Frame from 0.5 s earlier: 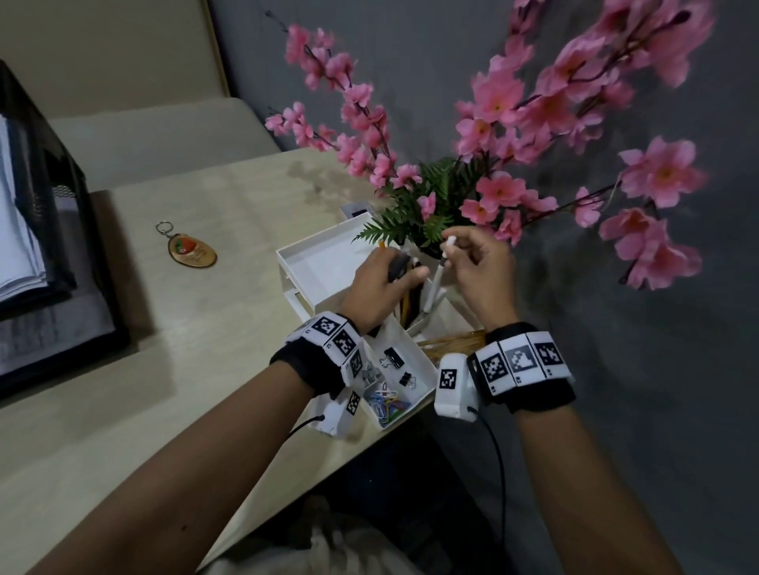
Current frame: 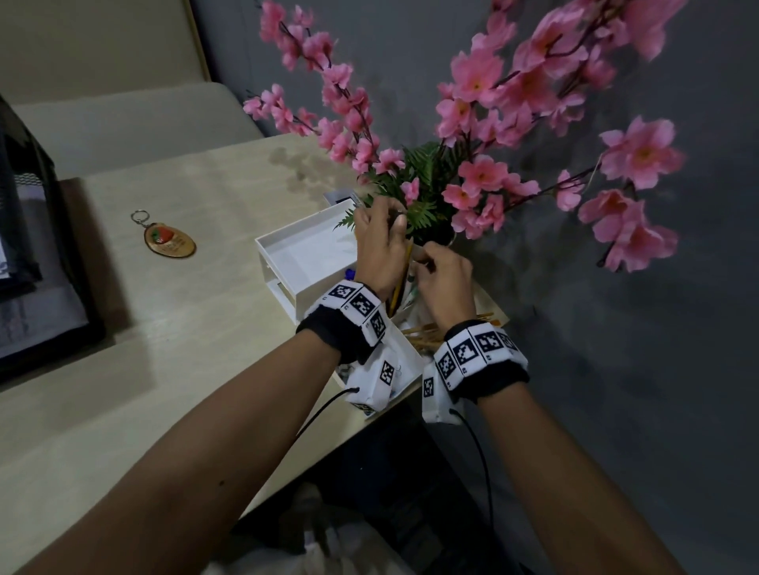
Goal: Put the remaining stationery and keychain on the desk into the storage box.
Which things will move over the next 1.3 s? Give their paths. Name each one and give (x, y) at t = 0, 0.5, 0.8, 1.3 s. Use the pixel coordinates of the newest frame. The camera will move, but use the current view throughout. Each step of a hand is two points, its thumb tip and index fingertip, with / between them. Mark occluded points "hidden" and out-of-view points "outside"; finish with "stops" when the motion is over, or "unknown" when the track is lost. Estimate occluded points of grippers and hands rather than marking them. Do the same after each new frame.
bunch of pens and yellow pencils: (400, 268) (386, 269) (391, 274) (382, 269)
left hand: (399, 219)/(401, 216) (379, 281)/(378, 276) (378, 238)/(378, 236) (362, 286)/(367, 275)
right hand: (422, 264)/(417, 265) (414, 275)/(398, 261) (417, 275)/(403, 260) (400, 286)/(384, 258)

